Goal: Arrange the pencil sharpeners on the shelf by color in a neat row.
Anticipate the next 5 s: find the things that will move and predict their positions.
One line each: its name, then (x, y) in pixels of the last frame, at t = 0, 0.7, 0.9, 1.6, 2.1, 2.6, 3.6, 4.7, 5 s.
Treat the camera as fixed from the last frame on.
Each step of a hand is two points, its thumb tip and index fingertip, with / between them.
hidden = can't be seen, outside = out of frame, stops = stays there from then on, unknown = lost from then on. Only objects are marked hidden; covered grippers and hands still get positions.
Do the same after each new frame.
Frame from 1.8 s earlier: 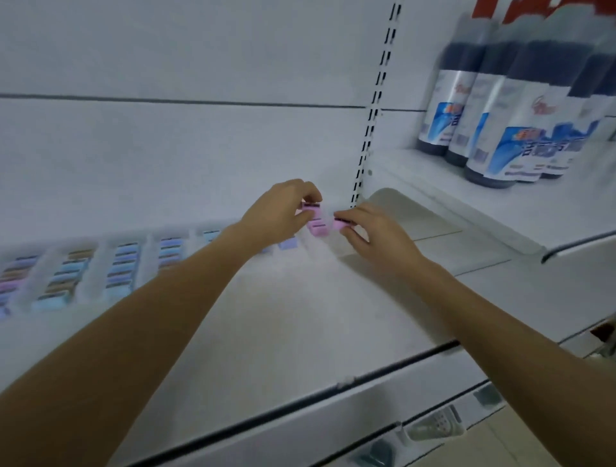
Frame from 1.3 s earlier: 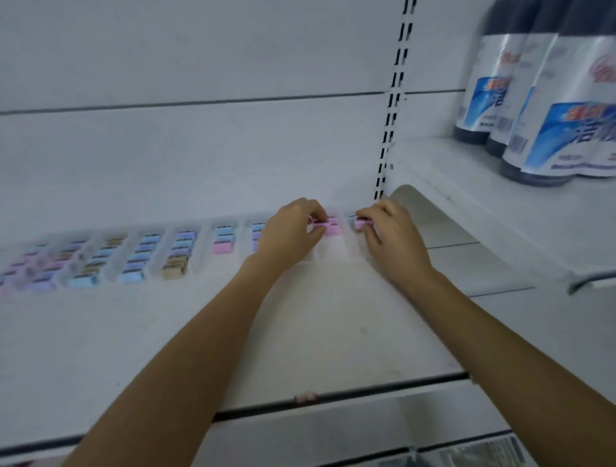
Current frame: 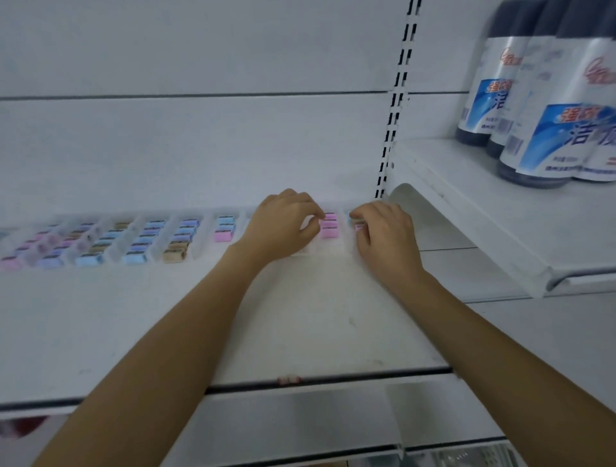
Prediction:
purple pencil sharpener: hidden hidden hidden outside outside outside outside (158, 227) (202, 209)
light blue pencil sharpener: hidden hidden hidden outside outside outside outside (202, 282) (249, 231)
left hand: (317, 214)/(321, 214) (20, 210)/(46, 208) outside outside outside outside outside (160, 236)/(176, 221) (202, 215)/(216, 201)
right hand: (369, 230)/(355, 220) (112, 260)/(105, 253) outside outside outside outside outside (194, 280)/(207, 277) (255, 241)/(253, 223)

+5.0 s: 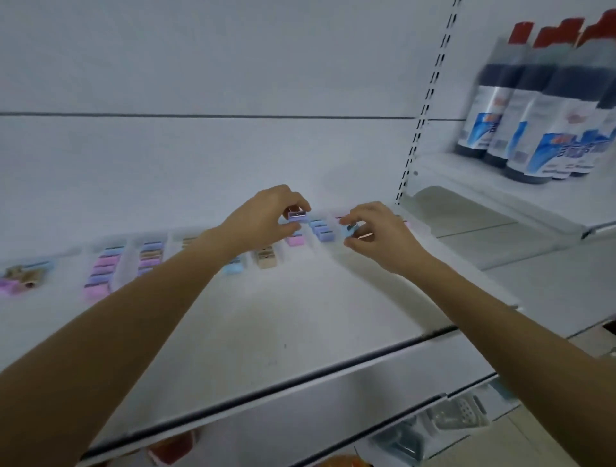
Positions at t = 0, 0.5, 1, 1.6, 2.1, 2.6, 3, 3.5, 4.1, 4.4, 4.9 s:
purple pencil sharpener: (297, 216) (296, 223) (294, 243) (301, 249) stops
light blue pencil sharpener: (351, 229) (336, 222) (336, 237) (335, 241) (335, 241) (331, 248) (325, 256) hidden hidden hidden hidden
pink pencil sharpener: (8, 287) (8, 287) (8, 287) (8, 287) (8, 287) (8, 287) (8, 287) (8, 287) outside outside outside
left hand: (299, 221)/(307, 207) (294, 226)/(295, 221) (298, 240)/(290, 242) (296, 247)/(293, 250) (306, 238)/(293, 243) (258, 197)/(255, 197) (58, 240)/(70, 238) outside outside outside outside
right hand: (348, 238)/(341, 223) (329, 227)/(325, 219) (335, 235)/(331, 233) (338, 238)/(331, 240) (336, 236)/(326, 233) (315, 228)/(303, 223) (158, 282)/(140, 277) (14, 300)/(2, 294) outside/(3, 283) outside outside

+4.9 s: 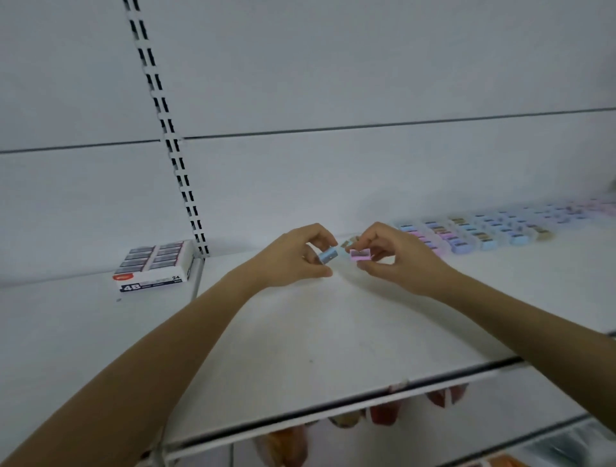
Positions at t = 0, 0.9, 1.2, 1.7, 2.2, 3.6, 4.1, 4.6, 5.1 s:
light blue pencil sharpener: (328, 255) outside outside outside outside outside outside outside outside
pink pencil sharpener: (361, 255) outside outside outside outside outside stops
left hand: (334, 272)/(336, 249) outside outside outside outside outside/(600, 225) outside/(603, 219) (608, 167)/(590, 166) (514, 201)/(500, 198)
right hand: (358, 264)/(358, 252) outside outside outside outside outside outside outside (555, 260)/(524, 256)

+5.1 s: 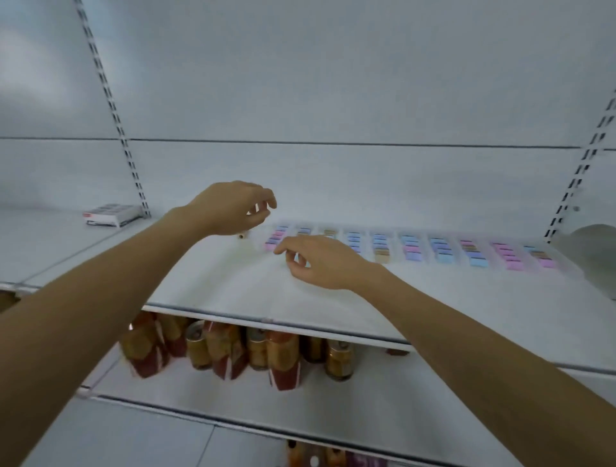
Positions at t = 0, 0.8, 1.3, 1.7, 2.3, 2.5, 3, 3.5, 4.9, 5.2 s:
light blue pencil sharpener: (223, 231) (223, 231) (221, 228) (207, 215) (231, 225) (260, 232) (424, 277) (511, 251) (491, 245) (494, 242)
brown pencil sharpener: hidden (225, 227) (236, 230) (231, 217) (245, 238) (276, 257) (461, 322) (562, 297) (545, 269) (549, 269)
left hand: (268, 205)/(276, 204) (182, 220)/(194, 223) (219, 228)/(225, 219) (205, 217)/(215, 213) (230, 234)/(241, 224) (258, 239)/(270, 232) (429, 281)/(437, 275) (507, 252)/(520, 241) (490, 246)/(487, 237) (492, 244)/(492, 232)
right hand: (288, 258)/(274, 251) (231, 209)/(225, 207) (231, 232)/(229, 222) (230, 227)/(221, 210) (236, 246)/(241, 235) (264, 262)/(271, 253) (438, 323)/(456, 317) (558, 299)/(558, 294) (560, 264)/(546, 264) (566, 264)/(553, 263)

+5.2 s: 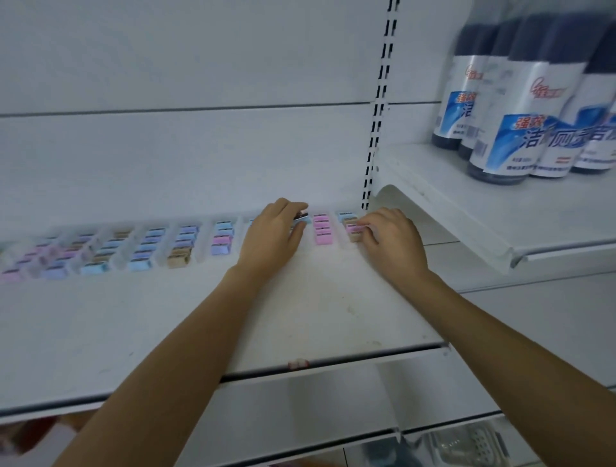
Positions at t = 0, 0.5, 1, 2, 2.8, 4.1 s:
light blue pencil sharpener: (301, 218) (207, 233) (217, 257) stops
left hand: (299, 220)/(301, 206) (199, 240)/(206, 232) (206, 256)/(208, 258) (194, 254)/(219, 244) (19, 204)/(44, 194) outside
right hand: (369, 229)/(360, 229) (247, 242)/(236, 233) (241, 251)/(235, 252) (238, 250)/(235, 251) (88, 241)/(76, 233) outside

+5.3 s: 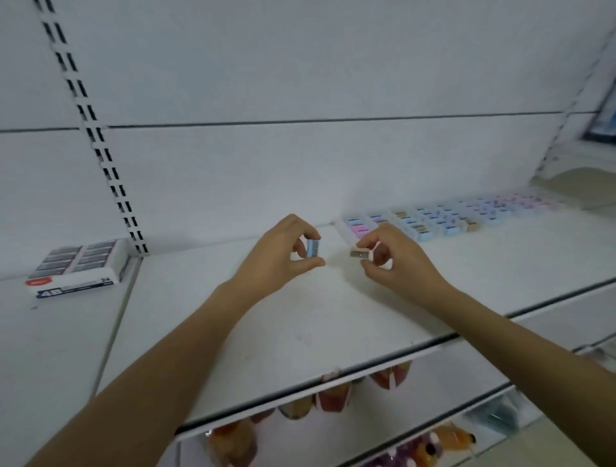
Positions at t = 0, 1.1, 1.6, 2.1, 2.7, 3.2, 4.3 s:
light blue pencil sharpener: (312, 247) (563, 231) (530, 172) (498, 183) (511, 214) (510, 218) (517, 218)
brown pencil sharpener: (360, 253) outside (595, 217) (547, 187) (535, 208) (530, 217) (529, 216)
left hand: (326, 259)/(320, 239) (581, 238)/(575, 226) (546, 174)/(532, 166) (502, 184)/(499, 176) (517, 214)/(510, 210) (513, 217)/(509, 218) (533, 208)/(504, 210)
right hand: (363, 260)/(357, 247) outside (584, 206)/(589, 209) (540, 191)/(532, 182) (536, 211)/(526, 205) (530, 216)/(527, 216) (532, 210)/(518, 207)

